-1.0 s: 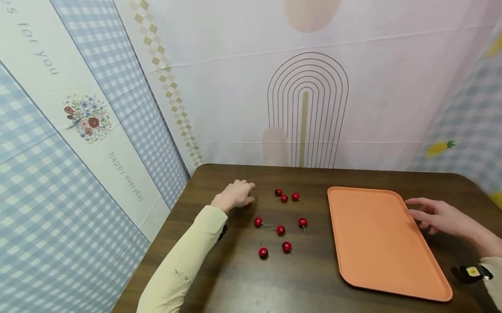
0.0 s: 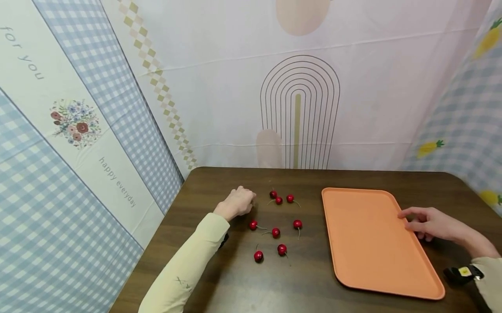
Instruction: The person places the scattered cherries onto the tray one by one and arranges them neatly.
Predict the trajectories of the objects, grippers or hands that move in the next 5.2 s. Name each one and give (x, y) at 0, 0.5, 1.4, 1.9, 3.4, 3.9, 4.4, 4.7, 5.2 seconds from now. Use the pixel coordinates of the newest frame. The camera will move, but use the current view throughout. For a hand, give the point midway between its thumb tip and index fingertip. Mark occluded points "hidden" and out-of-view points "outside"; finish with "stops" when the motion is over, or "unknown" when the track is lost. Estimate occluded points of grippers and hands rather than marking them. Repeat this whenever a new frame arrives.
red cherry: hidden (262, 200) (299, 190) (322, 193) (374, 218) stops
left hand: (253, 205) (265, 194) (298, 184) (321, 187) (366, 212) (366, 211) (346, 194) (323, 185) (292, 180)

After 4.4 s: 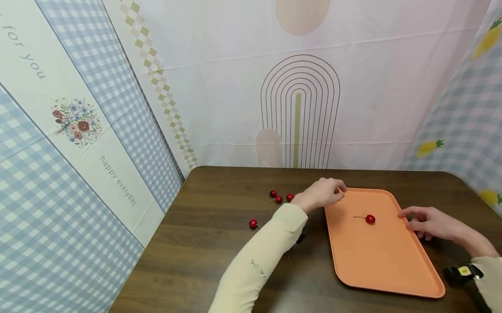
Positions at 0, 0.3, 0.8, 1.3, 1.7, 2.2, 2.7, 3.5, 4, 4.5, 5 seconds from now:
dark red cherry: (273, 193) (273, 193) (273, 193) (273, 193) (274, 194) (274, 194) (274, 191) (305, 185) (331, 193) (346, 206) (350, 216)
left hand: (346, 193) (322, 184) (292, 179) (274, 185) (272, 191) (265, 194) (264, 194) (293, 193) (320, 199) (332, 213) (339, 222)

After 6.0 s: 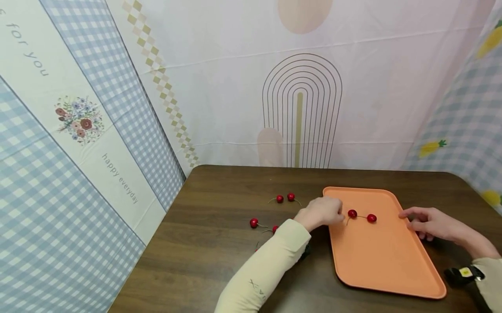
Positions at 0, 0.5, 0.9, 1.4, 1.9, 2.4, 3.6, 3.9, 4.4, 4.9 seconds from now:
red cherry: (280, 199) (280, 199) (280, 200) (280, 200) (281, 199) (297, 194) (390, 208) (397, 214) (391, 217) (389, 215)
left hand: (340, 215) (312, 196) (285, 195) (276, 200) (272, 200) (289, 195) (377, 209) (383, 215) stops

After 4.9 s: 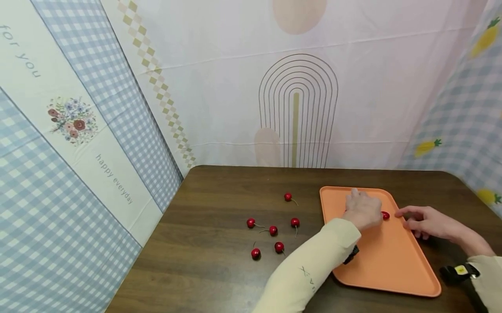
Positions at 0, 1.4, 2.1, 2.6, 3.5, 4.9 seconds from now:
red cherry: (288, 197) hidden hidden hidden (326, 210) (348, 233)
left hand: (378, 215) (306, 195) (302, 201) (305, 201) (335, 203) (345, 220)

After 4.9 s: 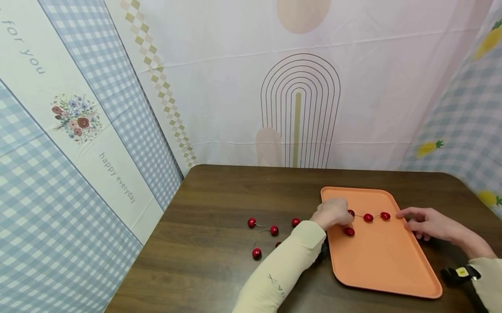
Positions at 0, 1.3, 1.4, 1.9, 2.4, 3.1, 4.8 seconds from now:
left hand: (347, 218) (296, 208) (290, 211) (271, 218) (264, 223) (263, 222) (388, 223)

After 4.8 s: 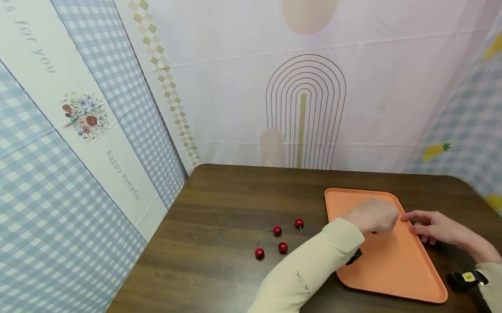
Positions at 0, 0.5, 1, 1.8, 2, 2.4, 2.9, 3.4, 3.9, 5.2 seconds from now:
red cherry: (277, 230) (277, 230) (277, 230) (277, 230) (277, 230) (277, 230) (277, 230) (277, 230) (275, 234) (347, 223)
left hand: (393, 226) (400, 231) (379, 217) (310, 212) (294, 217) (277, 229) (269, 234) (271, 228) (269, 229) (334, 228)

